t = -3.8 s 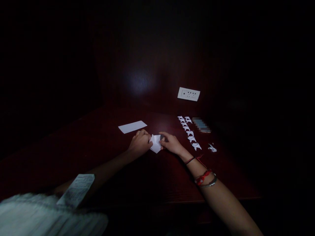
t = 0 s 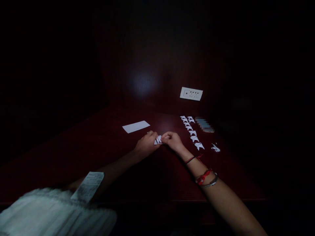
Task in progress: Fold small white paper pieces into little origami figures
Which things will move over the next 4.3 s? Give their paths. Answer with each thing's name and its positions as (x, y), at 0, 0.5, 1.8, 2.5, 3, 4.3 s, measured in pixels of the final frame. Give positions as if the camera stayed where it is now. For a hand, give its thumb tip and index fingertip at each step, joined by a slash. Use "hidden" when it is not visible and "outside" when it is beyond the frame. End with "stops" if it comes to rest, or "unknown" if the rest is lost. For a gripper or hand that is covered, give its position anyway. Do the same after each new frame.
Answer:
small folded white paper: (158, 140) (159, 134) (160, 130) (160, 133) stops
left hand: (159, 144)/(157, 139) (156, 138)/(156, 137) (157, 133)/(159, 124) (161, 136)/(162, 130) (160, 136)/(160, 132) (160, 133)/(163, 132)
right hand: (162, 141)/(162, 139) (163, 134)/(163, 136) (168, 134)/(166, 134) (168, 134)/(166, 135) (166, 133)/(162, 130) (165, 133)/(163, 130)

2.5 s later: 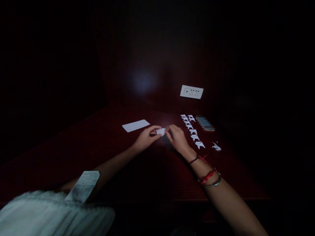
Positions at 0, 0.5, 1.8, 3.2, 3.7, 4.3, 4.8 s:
small folded white paper: (160, 132) (159, 132) (161, 131) (161, 130) (161, 130) (162, 124) (162, 128)

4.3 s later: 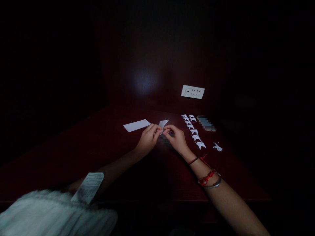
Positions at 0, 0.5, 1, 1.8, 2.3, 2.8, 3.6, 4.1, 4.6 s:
small folded white paper: (163, 125) (163, 129) (160, 128) (161, 131) (161, 132) (161, 132) (163, 135) (163, 135) (165, 139)
left hand: (161, 131)/(162, 132) (159, 131)/(160, 129) (161, 133)/(159, 127) (162, 133)/(161, 131) (161, 132)/(161, 132) (161, 133)/(161, 131) (161, 133)/(162, 133) (163, 136)/(162, 133) (163, 138)/(163, 135)

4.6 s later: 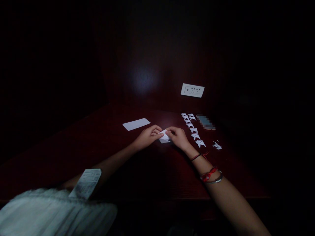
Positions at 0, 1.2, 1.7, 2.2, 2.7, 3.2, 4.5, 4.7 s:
small folded white paper: (165, 136) (163, 144) (163, 144) (164, 144) stops
left hand: (163, 135)/(162, 132) (162, 143)/(164, 142) (161, 143)/(164, 142) (160, 142)/(161, 142) (159, 140)/(163, 139) (156, 142)/(162, 142) (157, 146)/(164, 140) (157, 146)/(164, 142)

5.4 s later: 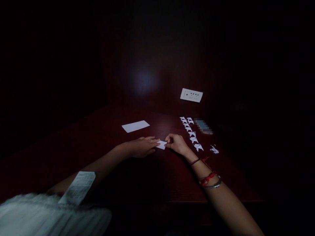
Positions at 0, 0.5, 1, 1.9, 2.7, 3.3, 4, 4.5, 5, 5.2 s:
left hand: (154, 151)/(162, 144) (155, 151)/(161, 146) (156, 153)/(162, 148) (157, 156)/(161, 144) (158, 156)/(162, 146) (159, 152)/(164, 145) (157, 151)/(163, 145) (156, 149)/(164, 147) (158, 142)/(160, 141) (158, 144)/(159, 141)
right hand: (166, 145)/(165, 141) (165, 145)/(163, 143) (167, 144)/(166, 145) (166, 149)/(162, 150) (167, 149)/(162, 152) (169, 147)/(161, 149) (168, 149)/(164, 149) (170, 148)/(163, 147) (165, 150)/(164, 149) (163, 148)/(165, 148)

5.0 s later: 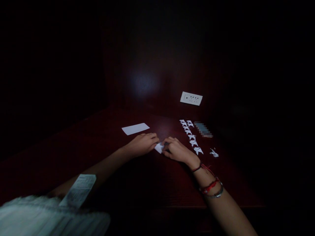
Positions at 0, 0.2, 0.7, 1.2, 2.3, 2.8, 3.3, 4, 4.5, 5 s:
left hand: (158, 145)/(160, 144) (158, 147)/(158, 144) (158, 149)/(158, 148) (157, 148)/(156, 147) (159, 149)/(160, 149) (159, 152)/(163, 153) (158, 153)/(165, 156) (154, 153)/(166, 152) (153, 152)/(165, 153) (155, 153)/(160, 155)

